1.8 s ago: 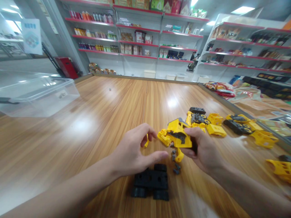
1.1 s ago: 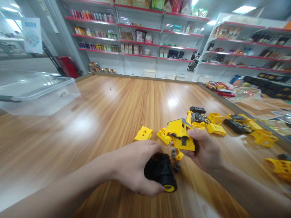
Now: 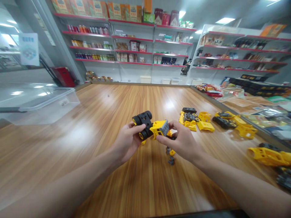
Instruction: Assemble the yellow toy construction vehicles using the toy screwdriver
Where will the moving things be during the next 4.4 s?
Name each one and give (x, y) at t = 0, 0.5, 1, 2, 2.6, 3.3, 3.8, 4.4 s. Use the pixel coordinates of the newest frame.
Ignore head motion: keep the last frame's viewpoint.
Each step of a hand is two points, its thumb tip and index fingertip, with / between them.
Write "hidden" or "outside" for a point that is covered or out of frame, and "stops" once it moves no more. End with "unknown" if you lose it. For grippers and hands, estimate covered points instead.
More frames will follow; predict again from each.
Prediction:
yellow toy truck cab with gray roof: (160, 128) (160, 132) (157, 135) (153, 134) (152, 138) (142, 135) (144, 133) (149, 136)
black toy chassis with four wheels: (143, 124) (146, 122) (148, 125) (144, 123) (151, 123) (155, 129) (160, 131) (162, 136)
black toy screwdriver: (172, 135) (171, 141) (169, 142) (166, 145) (172, 144) (170, 139) (175, 137) (179, 136)
left hand: (148, 124)/(149, 120) (156, 132)/(149, 122) (162, 142)/(149, 125) (157, 136)/(148, 121) (155, 139)/(154, 124) (139, 124)/(147, 128) (141, 123)/(153, 127) (147, 123)/(160, 130)
right hand: (158, 136)/(164, 130) (155, 142)/(167, 137) (155, 147)/(167, 141) (154, 150)/(161, 139) (171, 146)/(170, 148) (163, 140)/(162, 141) (165, 136)/(164, 137) (167, 134)/(169, 135)

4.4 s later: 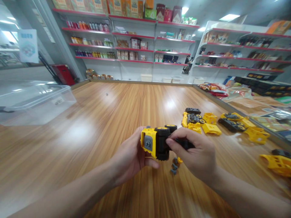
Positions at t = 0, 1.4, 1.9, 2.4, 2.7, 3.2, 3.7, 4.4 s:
yellow toy truck cab with gray roof: (148, 142) (142, 132) (144, 137) (141, 129) (142, 131) (143, 135) stops
black toy chassis with four wheels: (164, 142) (157, 138) (157, 141) (159, 135) (159, 137) stops
black toy screwdriver: (184, 144) (181, 147) (179, 149) (190, 145) (182, 139) (181, 141) (183, 143) (182, 143)
left hand: (146, 127)/(161, 134) (153, 137)/(157, 136) (156, 142)/(158, 138) (150, 134)/(156, 138) (153, 137)/(157, 135) (156, 140)/(157, 134) (155, 140)/(157, 134) (155, 140)/(155, 132)
right hand: (170, 140)/(172, 142) (168, 145)/(166, 144) (168, 146)/(162, 144) (181, 142)/(172, 137) (173, 141)/(173, 135) (172, 144)/(173, 139) (174, 144)/(173, 142) (174, 144)/(172, 143)

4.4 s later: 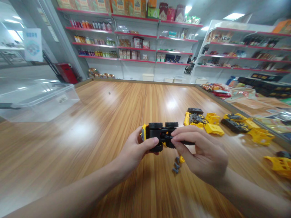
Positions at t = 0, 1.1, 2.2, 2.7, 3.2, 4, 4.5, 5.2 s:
yellow toy truck cab with gray roof: (144, 133) (143, 133) (151, 147) (139, 136) (130, 124) (142, 127) (152, 133) (147, 134)
black toy chassis with four wheels: (162, 136) (162, 134) (168, 136) (161, 128) (147, 119) (159, 134) (165, 148) (164, 138)
black toy screwdriver: (186, 142) (185, 137) (178, 138) (170, 137) (171, 144) (180, 175) (192, 145) (199, 146)
small gray toy screw: hidden hidden hidden hidden (164, 183) (169, 153) (171, 139) (176, 134)
small gray toy screw: (175, 171) (175, 171) (175, 171) (175, 171) (175, 171) (174, 181) (179, 182) (179, 182)
left hand: (159, 138)/(158, 131) (158, 137)/(155, 130) (160, 159)/(151, 130) (159, 151)/(135, 123) (149, 129)/(136, 117) (153, 132)/(155, 134) (159, 138)/(164, 149) (158, 139)/(161, 136)
right hand: (178, 143)/(176, 142) (179, 137)/(177, 135) (171, 136)/(165, 132) (171, 137)/(166, 137) (167, 153)/(166, 150) (164, 180)/(161, 182) (175, 142)/(174, 138) (178, 139)/(179, 132)

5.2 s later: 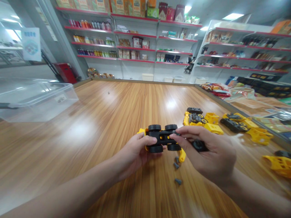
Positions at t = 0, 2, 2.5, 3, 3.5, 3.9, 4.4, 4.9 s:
yellow toy truck cab with gray roof: (146, 133) hidden (143, 140) (146, 145) stops
black toy chassis with four wheels: (163, 138) hidden (158, 133) (160, 137) stops
black toy screwdriver: (198, 145) (178, 151) (183, 145) (179, 144) stops
right hand: (177, 139)/(178, 132) (168, 150)/(163, 148) (176, 144)/(173, 141) (174, 143)/(172, 143) (175, 145)/(172, 147) (176, 145)/(174, 147) (177, 145)/(175, 148) (174, 145)/(174, 146)

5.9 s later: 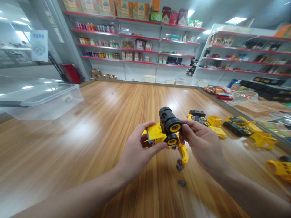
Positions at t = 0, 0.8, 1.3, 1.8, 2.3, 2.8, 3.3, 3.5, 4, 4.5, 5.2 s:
yellow toy truck cab with gray roof: (155, 134) (150, 141) (152, 141) (152, 141) (152, 140) (151, 138) (153, 140) (153, 140) (153, 142) (153, 143) (155, 167)
black toy chassis with four wheels: (170, 125) (160, 130) (162, 133) (162, 132) (164, 132) (163, 130) (167, 132) (166, 132) (167, 133) (167, 133) (160, 150)
black toy screwdriver: (184, 128) (176, 131) (176, 128) (175, 129) (176, 132) (177, 130) (179, 134) (179, 134) (179, 135) (178, 137) (191, 135)
left hand: (166, 143)/(155, 126) (167, 145)/(159, 134) (168, 144)/(159, 134) (167, 144)/(158, 133) (170, 148)/(159, 134) (166, 145)/(155, 131) (164, 148)/(156, 131) (165, 149)/(156, 131) (168, 151)/(158, 131) (171, 151)/(160, 134) (159, 139)/(166, 142)
right hand: (183, 127)/(179, 122) (179, 132)/(174, 125) (179, 132)/(174, 123) (178, 131)/(172, 123) (177, 131)/(171, 127) (176, 131)/(170, 126) (174, 133)/(169, 131) (174, 134)/(169, 131) (176, 132)/(172, 139) (177, 131)/(176, 141) (187, 125)/(185, 137)

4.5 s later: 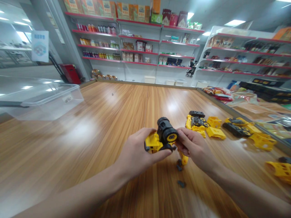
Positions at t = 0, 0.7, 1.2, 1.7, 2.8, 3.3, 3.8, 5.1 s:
yellow toy truck cab with gray roof: (153, 144) (155, 167) (154, 153) (140, 137) (139, 128) (142, 134) (143, 136) (148, 135)
black toy chassis with four wheels: (166, 134) (160, 151) (151, 136) (145, 121) (136, 115) (145, 122) (157, 131) (154, 145)
black toy screwdriver: (178, 138) (191, 136) (185, 137) (179, 141) (174, 155) (171, 160) (185, 150) (181, 146)
yellow toy truck bed plate with holes: hidden (146, 134) (146, 134) (146, 134) (146, 134) (151, 148) (168, 145) (167, 141)
left hand: (171, 152)/(160, 135) (158, 140)/(166, 142) (150, 131)/(160, 134) (139, 128)/(151, 128) (139, 119)/(140, 121) (144, 124)/(146, 127) (147, 126)/(153, 132) (146, 128)/(157, 136)
right hand: (176, 132)/(176, 142) (187, 126)/(185, 137) (177, 136)/(174, 137) (173, 140)/(173, 135) (167, 153)/(159, 148) (165, 160)/(154, 152) (170, 148)/(168, 144) (167, 150)/(164, 130)

